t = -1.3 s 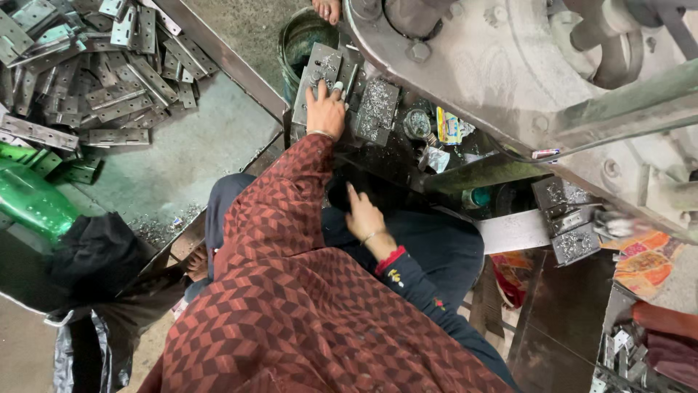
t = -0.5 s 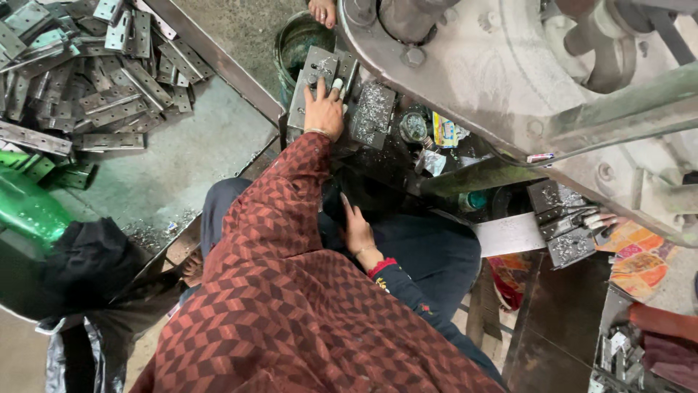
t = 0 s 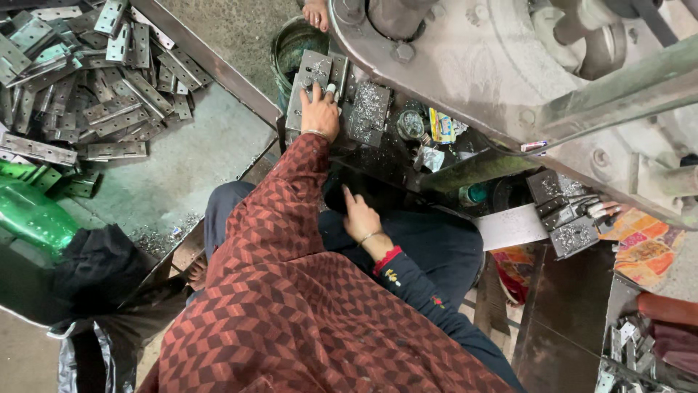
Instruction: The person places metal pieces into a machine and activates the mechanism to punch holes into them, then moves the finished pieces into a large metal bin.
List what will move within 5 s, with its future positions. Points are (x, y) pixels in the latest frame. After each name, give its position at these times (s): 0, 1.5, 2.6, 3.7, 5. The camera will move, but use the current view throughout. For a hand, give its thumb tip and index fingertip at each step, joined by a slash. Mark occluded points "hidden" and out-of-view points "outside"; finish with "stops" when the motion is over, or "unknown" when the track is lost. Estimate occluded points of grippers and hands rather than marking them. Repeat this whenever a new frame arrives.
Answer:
steel hinge: (342, 84) (347, 108) (334, 113) (333, 120) (341, 94)
left hand: (334, 112)/(331, 104) (338, 144)/(340, 133) (323, 142)/(323, 126) (334, 143)/(322, 137) (329, 115)/(331, 103)
right hand: (349, 219)/(345, 187) (348, 220)/(351, 184) (335, 154)/(332, 139) (337, 212)/(343, 178) (343, 227)/(347, 191)

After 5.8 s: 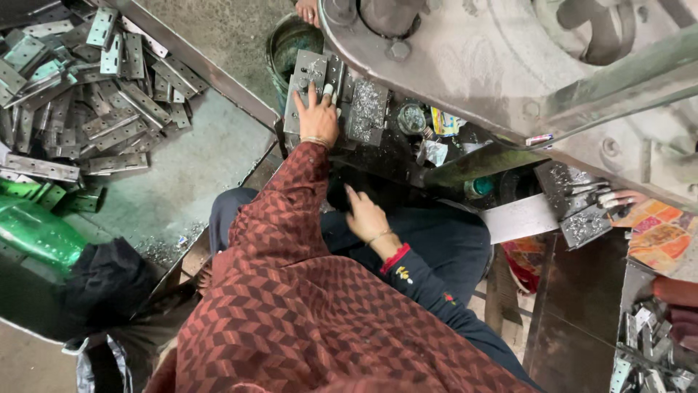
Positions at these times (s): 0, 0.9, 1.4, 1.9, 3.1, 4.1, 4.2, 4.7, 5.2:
black machine lever handle: (339, 194) (329, 201) (343, 208) (351, 206) (335, 201) (333, 206) (332, 204) stops
steel hinge: hidden hidden hidden hidden hidden hidden hidden (151, 209) (237, 117)
left hand: (330, 116)/(331, 102) (183, 157)/(163, 140) (89, 201)/(37, 196) (28, 194)/outside (213, 178)/(194, 164) (174, 221)/(173, 202) (181, 227)/(173, 204) (160, 210)/(136, 193) (238, 130)/(230, 97)
right hand: (350, 215)/(348, 185) (339, 226)/(338, 194) (355, 226)/(349, 197) (363, 221)/(360, 191) (347, 219)/(342, 192) (343, 226)/(340, 198) (342, 225)/(339, 198) (346, 227)/(341, 197) (348, 227)/(344, 199)

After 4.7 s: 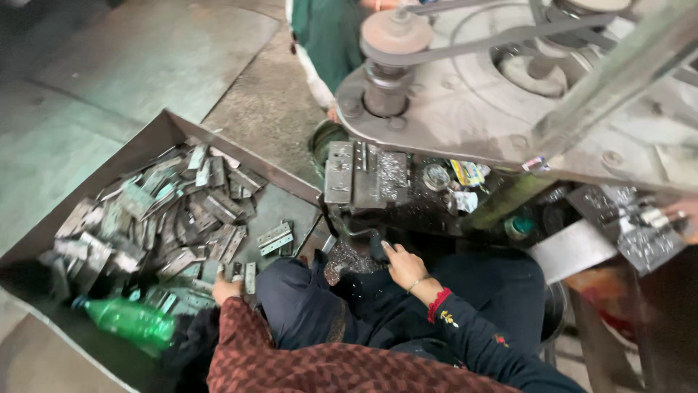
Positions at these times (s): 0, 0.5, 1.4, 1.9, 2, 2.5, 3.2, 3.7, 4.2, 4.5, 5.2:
steel hinge: (233, 274) (295, 189) (369, 184) (368, 178) (368, 175) (366, 177) (367, 176) (366, 170) stops
left hand: (240, 273)/(222, 262) (296, 199)/(289, 176) (373, 203)/(363, 191) (368, 195)/(361, 191) (368, 197)/(361, 191) (365, 199)/(360, 197) (362, 197)/(359, 193) (368, 189)/(361, 182) (361, 187)/(360, 181) (362, 184)/(360, 179) (363, 180)/(361, 173)
right hand: (392, 267)/(383, 241) (395, 267)/(386, 242) (390, 266)/(387, 237) (391, 277)/(388, 246) (391, 274)/(389, 243) (390, 272)/(386, 242) (391, 272)/(387, 243) (391, 266)/(385, 237) (390, 267)/(383, 238) (391, 277)/(383, 246) (393, 285)/(384, 251)

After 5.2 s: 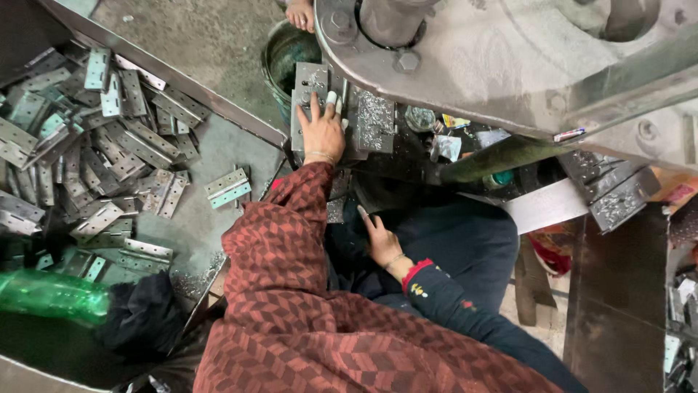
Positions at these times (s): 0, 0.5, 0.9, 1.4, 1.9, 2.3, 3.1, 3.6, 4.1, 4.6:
black machine lever handle: (351, 214) (354, 200) (354, 201) (357, 198) (357, 198) (357, 198) (353, 210) (354, 202) stops
steel hinge: (344, 100) (341, 117) (344, 139) (337, 143) (359, 139) (344, 129) (338, 120) (338, 112) stops
left hand: (337, 118)/(334, 107) (344, 150)/(335, 134) (332, 164)/(332, 150) (329, 152)/(332, 139) (325, 132)/(318, 118) (345, 161)/(335, 126) (337, 141)/(332, 129) (335, 138)/(330, 131) (336, 133)/(333, 118) (335, 132)/(331, 124)
right hand: (370, 242)/(361, 206) (369, 225)/(362, 191) (370, 226)/(363, 192) (361, 199)/(370, 167) (381, 154)/(387, 140) (357, 156)/(349, 142) (372, 240)/(367, 203) (373, 234)/(369, 196) (368, 229)/(365, 194) (365, 229)/(363, 193)

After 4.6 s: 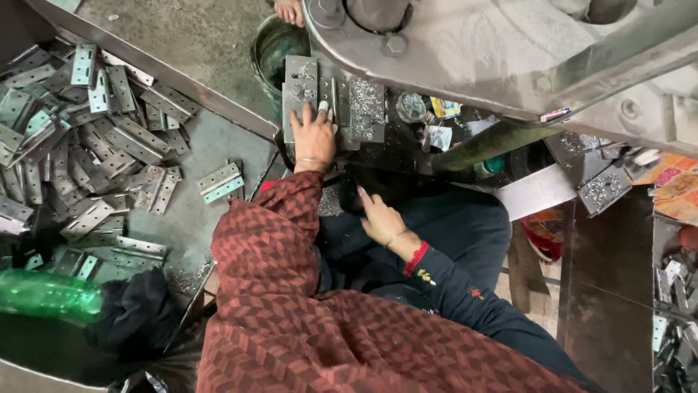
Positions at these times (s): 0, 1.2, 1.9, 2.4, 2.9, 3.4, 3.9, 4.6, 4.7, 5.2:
steel hinge: (334, 103) (334, 94) (337, 85) hidden hidden hidden hidden hidden hidden hidden
steel hinge: (219, 182) (219, 182) (219, 182) (219, 182) (233, 188) (210, 190) (294, 118) (337, 118) (335, 113) (333, 105)
left hand: (331, 127)/(327, 119) (337, 129)/(327, 119) (334, 117)/(330, 101) (218, 148)/(209, 136) (229, 186)/(220, 171) (216, 188)/(195, 163) (296, 129)/(289, 102) (336, 140)/(329, 137) (331, 132)/(328, 130) (335, 140)/(326, 132)

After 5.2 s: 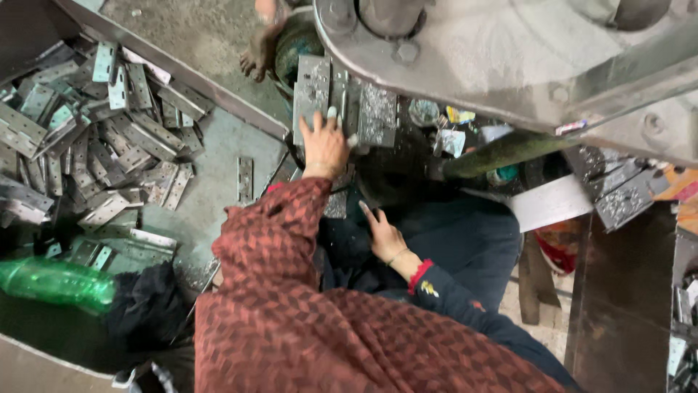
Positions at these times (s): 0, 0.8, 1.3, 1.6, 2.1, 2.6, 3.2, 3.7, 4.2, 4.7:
black machine lever handle: (353, 209) (352, 200) (352, 201) (352, 209) (356, 197) (353, 208) (356, 201) (358, 199) (355, 202) (366, 192)
steel hinge: (344, 108) (343, 96) (345, 92) (345, 94) (344, 88) (346, 93) (345, 99) (351, 104) (350, 138) (374, 129)
left hand: (345, 143)/(337, 134) (339, 119)/(336, 110) (344, 120)/(338, 107) (339, 118)/(338, 106) (339, 115)/(335, 107) (342, 112)/(338, 98) (344, 149)/(343, 136) (353, 129)/(338, 103) (335, 154)/(338, 140) (348, 131)/(347, 120)
right hand: (375, 232)/(364, 200) (372, 228)/(363, 194) (371, 226)/(362, 192) (373, 231)/(361, 202) (370, 219)/(360, 190) (371, 232)/(358, 201) (372, 223)/(360, 191) (373, 224)/(361, 192) (368, 226)/(358, 193) (385, 156)/(392, 140)

